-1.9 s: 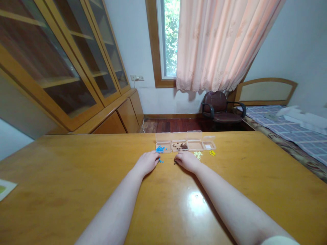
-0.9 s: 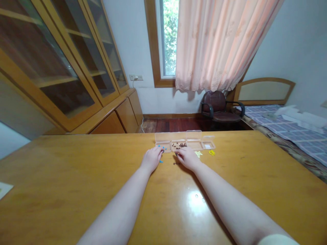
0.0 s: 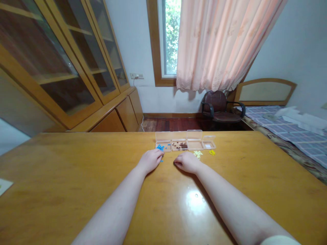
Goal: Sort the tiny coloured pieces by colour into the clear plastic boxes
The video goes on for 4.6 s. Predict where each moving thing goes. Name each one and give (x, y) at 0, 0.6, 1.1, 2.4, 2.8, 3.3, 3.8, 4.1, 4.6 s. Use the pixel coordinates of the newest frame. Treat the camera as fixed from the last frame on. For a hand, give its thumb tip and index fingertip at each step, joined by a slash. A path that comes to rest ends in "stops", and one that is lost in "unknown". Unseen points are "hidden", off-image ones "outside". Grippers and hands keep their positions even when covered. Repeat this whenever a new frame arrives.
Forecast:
tiny brown piece: (176, 162) (176, 162) (176, 162) (177, 160) (176, 160) (177, 159) (184, 146) hidden hidden
left hand: (162, 156)/(164, 156) (159, 160)/(162, 160) (159, 160)/(162, 161) (158, 156)/(157, 156) (159, 156)/(158, 157) (158, 148)/(158, 146) (163, 155)/(164, 155) (159, 159)/(164, 159) (160, 160)/(163, 160)
right hand: (176, 163)/(174, 164) (177, 165)/(174, 164) (184, 148)/(182, 148) (178, 161)/(177, 161) (181, 154)/(180, 154) (177, 160)/(176, 161) (186, 146)/(184, 146) (185, 148)/(182, 147) (180, 162)/(178, 162)

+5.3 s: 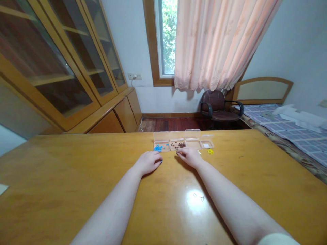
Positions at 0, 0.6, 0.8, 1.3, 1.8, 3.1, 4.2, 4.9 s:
tiny brown piece: (177, 153) (181, 146) hidden hidden hidden hidden hidden hidden
left hand: (160, 162)/(162, 162) (160, 162)/(160, 162) (159, 162)/(159, 162) (160, 156)/(160, 156) (158, 155)/(159, 155) (157, 150)/(159, 147) (159, 154)/(161, 145) (163, 160)/(160, 148)
right hand: (179, 153)/(177, 154) (182, 148)/(180, 148) (181, 150)/(179, 151) (180, 151)/(178, 151) (180, 151)/(178, 151) (177, 154)/(174, 152) (169, 159)/(168, 149) (168, 162)/(166, 150)

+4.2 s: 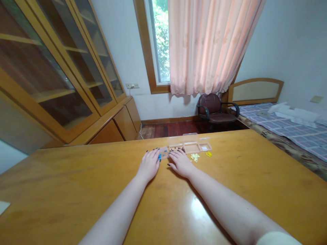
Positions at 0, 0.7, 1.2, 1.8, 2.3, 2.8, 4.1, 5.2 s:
clear plastic box with brown pieces: (176, 148) (176, 148) (176, 148) (175, 149) (175, 150) (177, 150) (179, 159) (159, 148)
left hand: (159, 160)/(161, 151) (163, 166)/(160, 154) (162, 163)/(160, 152) (175, 165)/(173, 152) (177, 164)/(174, 154) (178, 163)/(176, 152) (177, 164)/(174, 152) (158, 153)/(155, 144)
right hand: (169, 165)/(167, 154) (168, 167)/(165, 155) (170, 164)/(167, 153) (179, 145)/(177, 134) (181, 152)/(176, 143) (184, 160)/(179, 153) (181, 165)/(179, 153) (189, 153)/(187, 145)

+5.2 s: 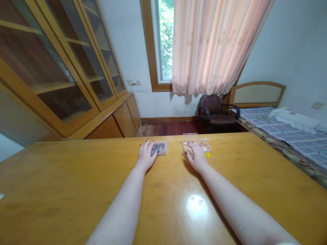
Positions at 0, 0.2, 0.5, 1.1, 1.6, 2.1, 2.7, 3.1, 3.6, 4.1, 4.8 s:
bunch of bright yellow pieces: (208, 155) (208, 155) (208, 155) (208, 155) (208, 155) (208, 155) (209, 154) (209, 154) (208, 149) (204, 148) (204, 148)
left hand: (157, 152)/(154, 142) (159, 153)/(161, 144) (181, 155)/(182, 154) (190, 160)/(186, 157) (186, 159)/(185, 159) (185, 159)/(185, 160) (184, 156)/(183, 157) (187, 160)/(182, 158) (182, 158)/(182, 158) (183, 150)/(181, 152) (186, 153)/(185, 154)
right hand: (188, 153)/(187, 145) (195, 147)/(193, 143) (211, 149)/(211, 152) (210, 151)/(213, 155) (211, 154)/(211, 154) (212, 154)/(212, 156) (213, 155)/(211, 154) (213, 155)/(212, 155) (208, 149)/(209, 148) (209, 151)/(208, 150) (209, 152)/(207, 150)

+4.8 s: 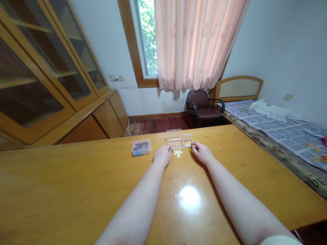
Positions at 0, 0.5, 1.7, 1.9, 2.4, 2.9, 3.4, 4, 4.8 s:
left hand: (171, 150)/(170, 151) (176, 155)/(173, 153) (174, 154)/(175, 154) (174, 155)/(175, 155) (173, 146)/(172, 147) (174, 150)/(176, 149) (174, 152)/(175, 153) stops

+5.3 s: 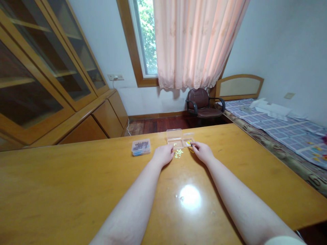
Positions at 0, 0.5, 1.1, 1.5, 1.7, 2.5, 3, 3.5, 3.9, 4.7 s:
left hand: (173, 152)/(172, 152) (174, 153)/(173, 153) (173, 153)/(173, 154) (172, 146)/(173, 145) (172, 147)/(174, 143) (174, 152)/(174, 154) (174, 152)/(174, 154) (173, 152)/(173, 154) (174, 152)/(173, 153) (166, 155)/(164, 153)

